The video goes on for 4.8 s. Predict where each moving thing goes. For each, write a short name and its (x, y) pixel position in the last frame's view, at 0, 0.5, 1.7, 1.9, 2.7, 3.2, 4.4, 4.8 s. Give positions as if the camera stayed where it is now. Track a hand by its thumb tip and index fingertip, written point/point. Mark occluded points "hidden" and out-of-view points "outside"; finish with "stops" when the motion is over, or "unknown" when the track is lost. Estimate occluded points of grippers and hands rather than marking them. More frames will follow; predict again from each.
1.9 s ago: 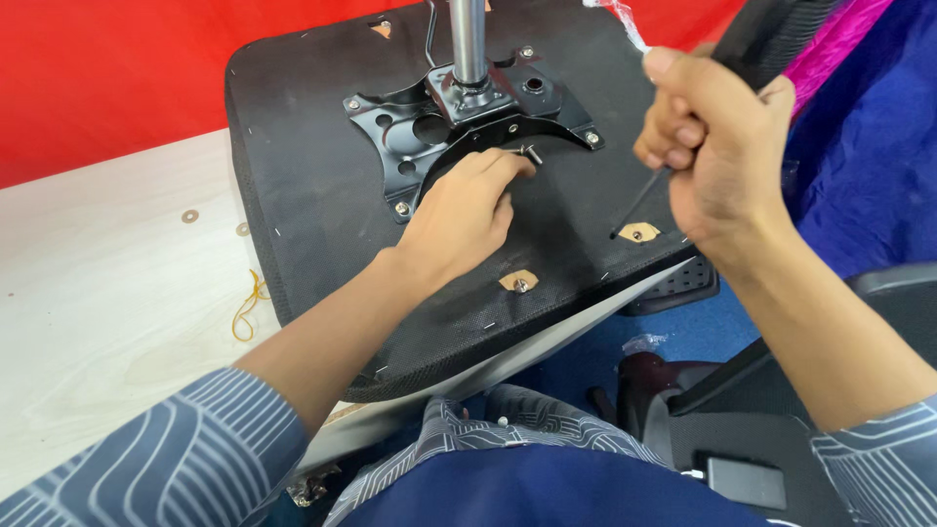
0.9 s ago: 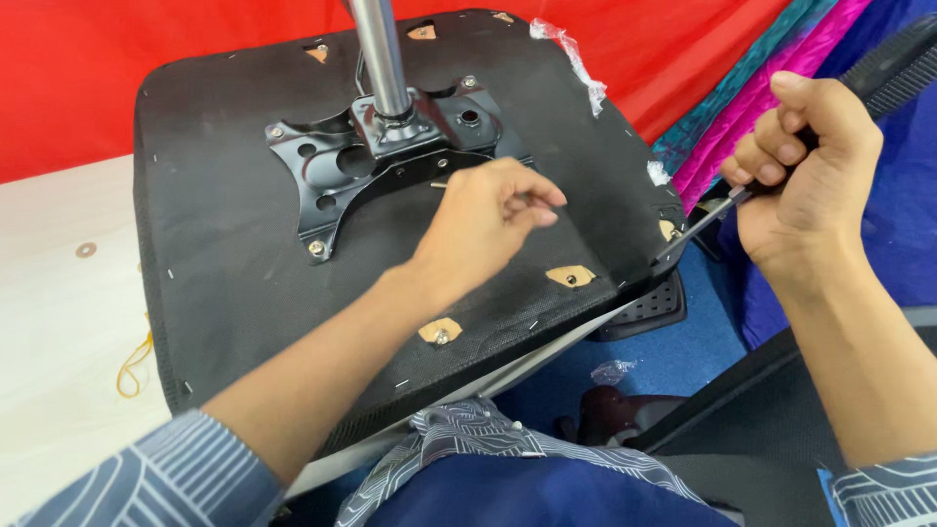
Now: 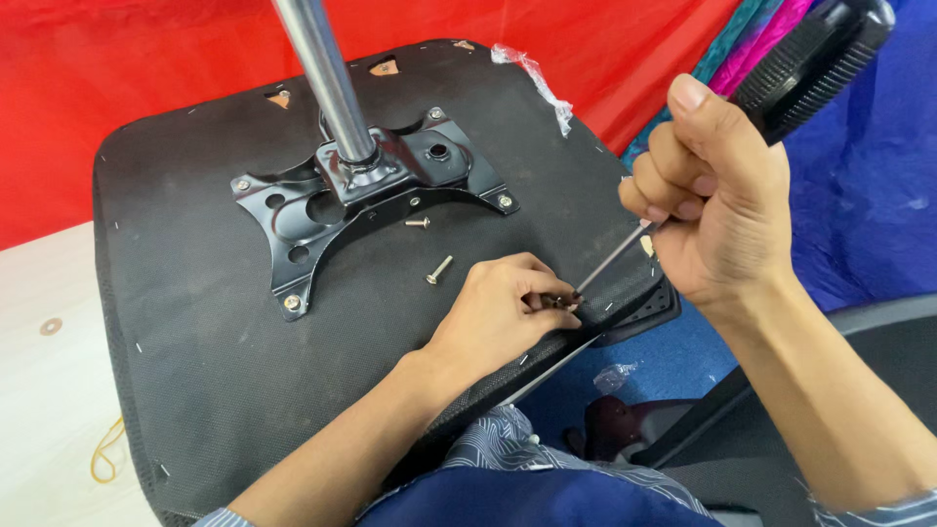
black-handled screwdriver: (720, 149) (690, 164) (653, 178) (648, 178) (649, 173) (664, 172) (644, 166) (637, 174)
left hand: (570, 320)/(576, 298) (567, 310)/(571, 291) (563, 303)/(570, 285) (556, 303)/(572, 292) (565, 307)/(565, 295) (569, 308)/(565, 291) (565, 300)/(565, 281) (581, 301)/(574, 278)
right hand: (687, 95)/(722, 168) (638, 137)/(683, 202) (625, 241)/(615, 172) (614, 248)/(598, 178) (623, 232)/(606, 168) (635, 229)/(619, 158) (621, 232)/(605, 148) (602, 240)/(598, 178)

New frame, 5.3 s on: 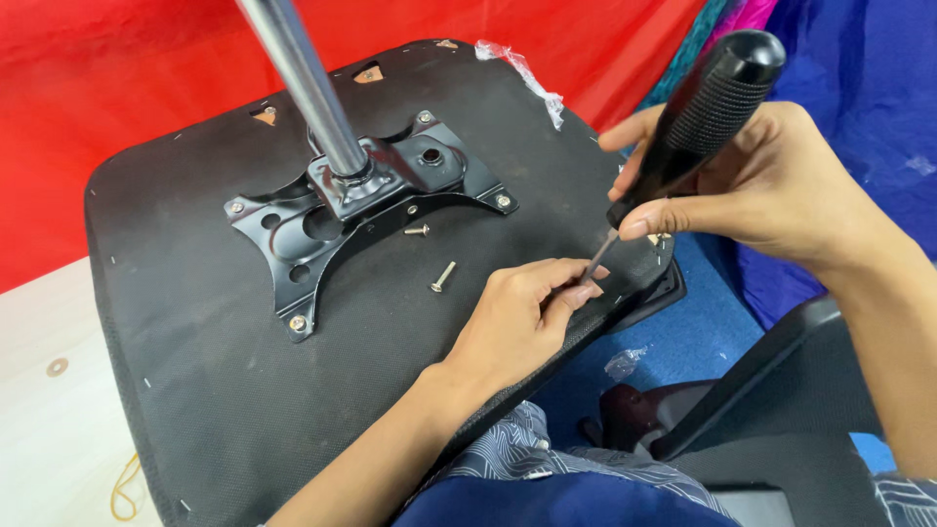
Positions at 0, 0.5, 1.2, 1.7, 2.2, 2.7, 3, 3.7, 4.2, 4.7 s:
black-handled screwdriver: (669, 158) (655, 172) (675, 165) (661, 158) (627, 160) (629, 151) (630, 150) (673, 184) (662, 166) (660, 167)
right hand: (636, 227)/(617, 154) (647, 239)/(612, 190) (656, 229)/(621, 171) (649, 229)/(642, 204) (632, 237)/(592, 180) (630, 217)/(597, 168) (615, 212)/(591, 159) (626, 276)/(633, 207) (635, 237)/(609, 178) (628, 241)/(603, 181)

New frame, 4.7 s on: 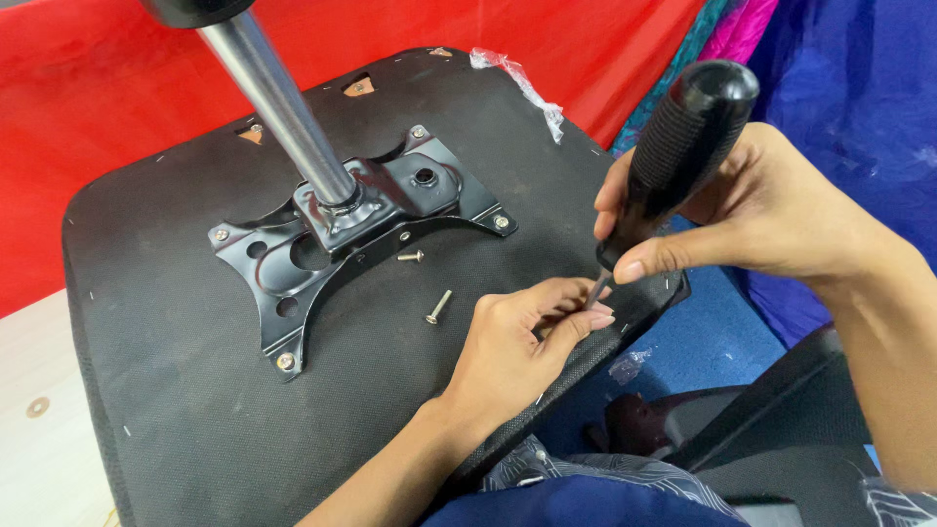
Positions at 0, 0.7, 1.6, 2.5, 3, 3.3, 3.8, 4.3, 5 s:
black-handled screwdriver: (659, 190) (666, 189) (658, 188) (636, 187) (666, 184) (680, 209) (664, 195) (661, 205) (656, 202)
left hand: (602, 314)/(605, 292) (585, 307)/(599, 291) (594, 304)/(595, 283) (596, 303)/(607, 288) (596, 305)/(611, 295) (611, 311)/(612, 292) (610, 312)/(603, 278) (605, 311)/(594, 289) (595, 307)/(608, 297)
right hand: (627, 269)/(598, 206) (649, 270)/(613, 206) (613, 274)/(599, 204) (638, 250)/(603, 178) (662, 253)/(622, 205) (656, 285)/(631, 226) (643, 267)/(612, 218) (646, 282)/(609, 215) (653, 265)/(601, 208)

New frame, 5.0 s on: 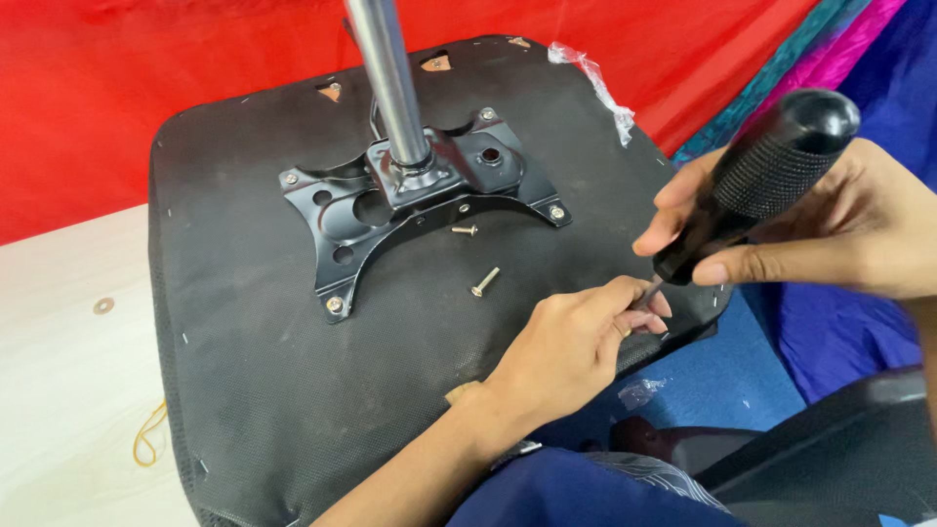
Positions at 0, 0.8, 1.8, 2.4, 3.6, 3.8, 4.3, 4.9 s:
black-handled screwdriver: (723, 217) (728, 229) (690, 206) (697, 211) (701, 191) (667, 200) (720, 217) (723, 222)
left hand: (638, 311)/(652, 305) (654, 329)/(642, 287) (614, 311)/(645, 292) (627, 310)/(639, 309) (623, 313)/(639, 306) (626, 322)/(643, 307) (638, 315)/(649, 307) (632, 318)/(642, 288)
right hand: (708, 279)/(666, 215) (698, 297)/(670, 235) (687, 266)/(636, 190) (682, 273)/(642, 205) (672, 260)/(665, 195) (644, 271)/(646, 208) (677, 291)/(655, 217) (688, 291)/(685, 227)

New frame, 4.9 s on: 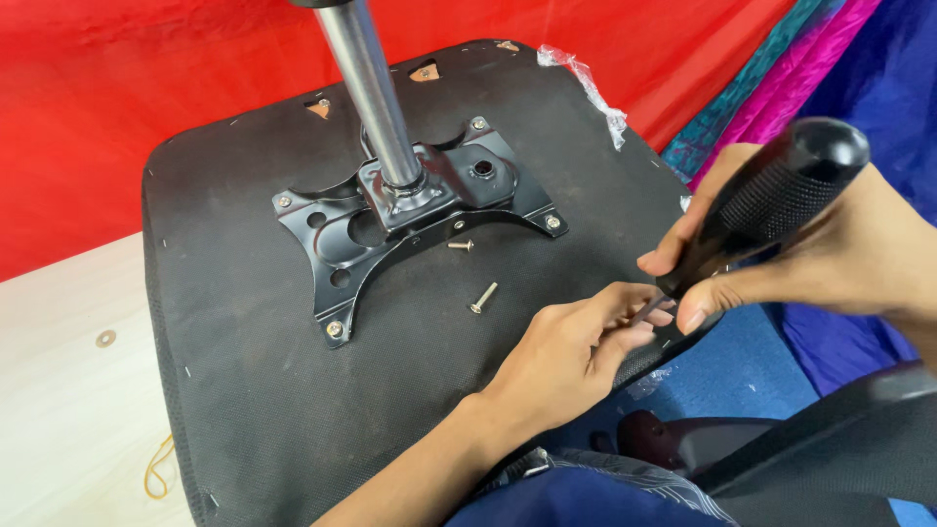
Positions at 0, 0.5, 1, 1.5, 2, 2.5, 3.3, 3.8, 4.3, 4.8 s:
black-handled screwdriver: (729, 234) (745, 262) (711, 242) (688, 211) (682, 209) (718, 248) (715, 209) (785, 236) (720, 203) (752, 248)
left hand: (640, 332)/(648, 301) (610, 337)/(651, 323) (642, 350)/(650, 324) (623, 334)/(639, 319) (628, 329)/(645, 329) (641, 331)/(652, 334) (632, 322)/(654, 285) (641, 330)/(673, 329) (640, 332)/(654, 298) (632, 345)/(650, 328)
right hand: (696, 306)/(690, 240) (764, 325)/(745, 273) (671, 264)/(678, 284) (631, 186)/(648, 207) (669, 272)/(651, 193) (618, 338)/(629, 252) (646, 184)/(665, 211) outside/(790, 318) (681, 162)/(709, 208) (805, 351)/(752, 317)

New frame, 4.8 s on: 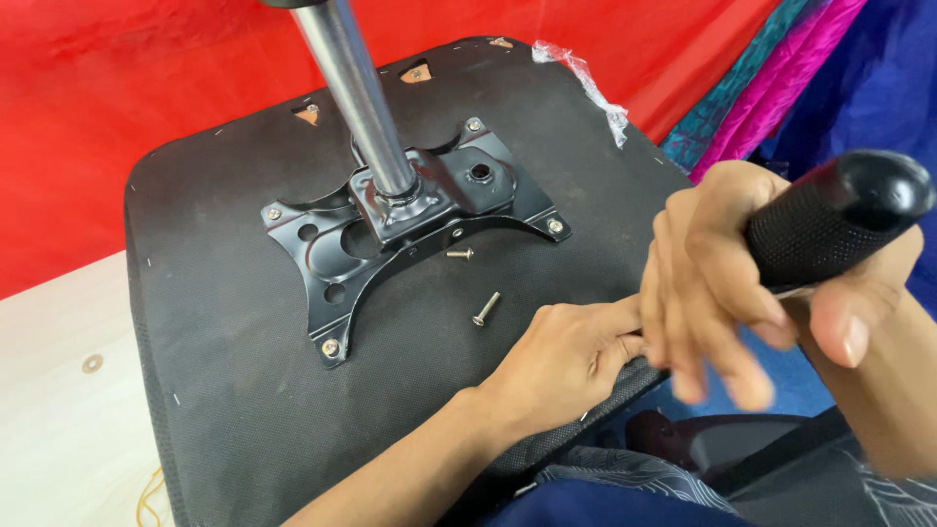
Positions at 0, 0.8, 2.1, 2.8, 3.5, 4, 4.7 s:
black-handled screwdriver: (783, 242) (733, 197) (757, 203) (693, 202) (812, 206) (802, 202) (811, 256)
left hand: (645, 342)/(664, 324) (648, 335)/(658, 326) (707, 372)/(695, 290) (690, 303)/(653, 343) (668, 322)/(675, 313) (671, 340)/(658, 318) (662, 352)/(668, 340)
right hand: (847, 353)/(781, 314) (677, 191)/(695, 231) (705, 177)/(767, 164) (672, 194)/(682, 227) outside/(810, 221) (905, 112)/(783, 225) (904, 297)/(811, 315)

